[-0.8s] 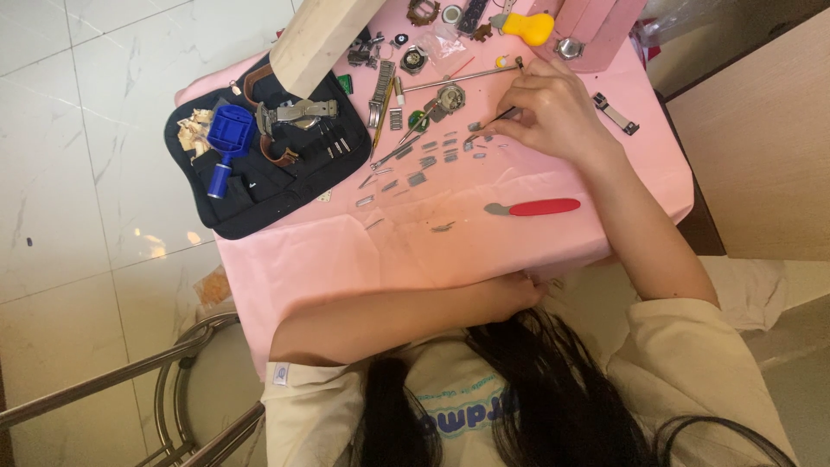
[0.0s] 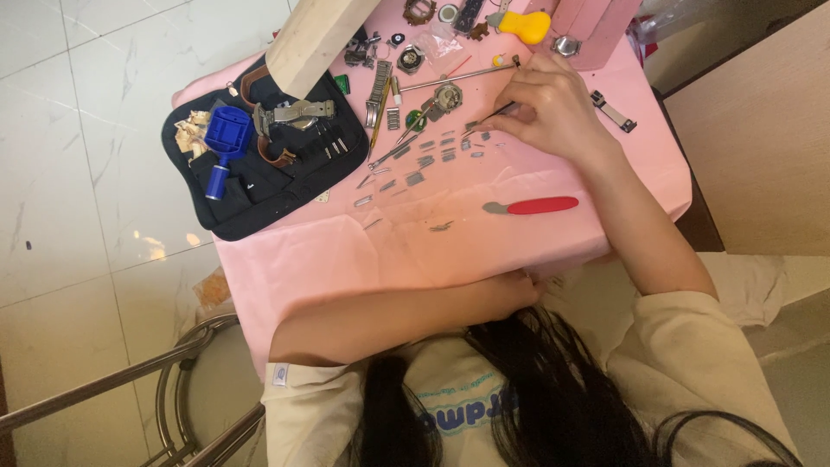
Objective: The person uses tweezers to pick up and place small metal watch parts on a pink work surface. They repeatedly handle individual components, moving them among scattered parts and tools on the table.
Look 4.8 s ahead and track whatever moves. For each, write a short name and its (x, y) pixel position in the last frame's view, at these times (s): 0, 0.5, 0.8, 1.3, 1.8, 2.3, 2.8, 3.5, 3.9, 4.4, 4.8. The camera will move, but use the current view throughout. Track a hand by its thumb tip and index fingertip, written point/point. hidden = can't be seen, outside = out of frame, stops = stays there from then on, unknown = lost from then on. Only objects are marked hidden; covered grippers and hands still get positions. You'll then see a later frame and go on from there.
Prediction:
metal tweezers: (490, 118) (469, 210) (470, 207) (506, 135) (505, 134) (504, 134) (522, 127) (520, 129) (521, 130) (524, 127) (528, 124)
right hand: (477, 127)/(499, 106) (475, 203)/(492, 194) (469, 200)/(490, 192) (492, 137)/(515, 130) (488, 139)/(511, 130) (490, 137)/(512, 128) (506, 129)/(534, 120) (505, 133)/(530, 123) (504, 136)/(526, 123) (510, 134)/(534, 120) (514, 125)/(537, 118)

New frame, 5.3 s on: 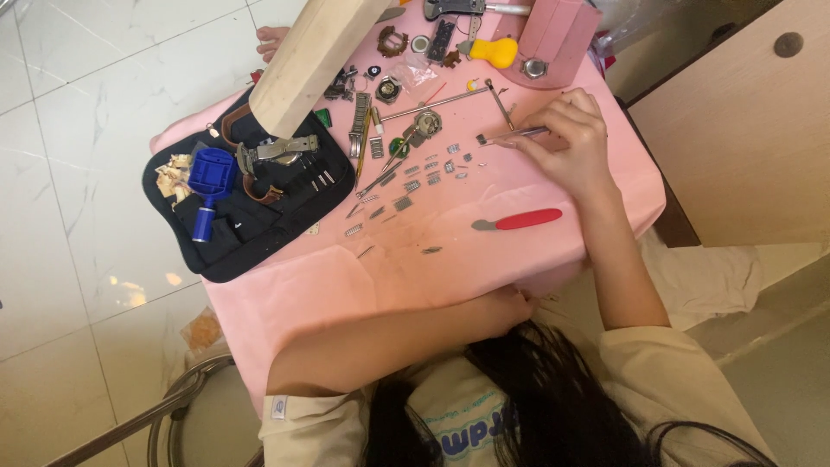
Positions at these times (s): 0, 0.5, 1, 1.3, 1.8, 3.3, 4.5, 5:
metal tweezers: (516, 135) (518, 134) (522, 135) (523, 134) (526, 133) (524, 128) stops
left hand: (500, 319)/(524, 296) (502, 315)/(540, 292) (507, 316)/(532, 298) (510, 318)/(536, 301) (510, 322)/(540, 304) (542, 313)/(555, 309) (553, 316)/(589, 333) (542, 305)/(550, 308)
right hand: (500, 139)/(523, 129) (501, 138)/(527, 128) (505, 138)/(530, 129) (506, 137)/(528, 128) (512, 137)/(531, 128) (506, 133)/(534, 121) (514, 122)/(537, 119) (517, 118)/(541, 118)

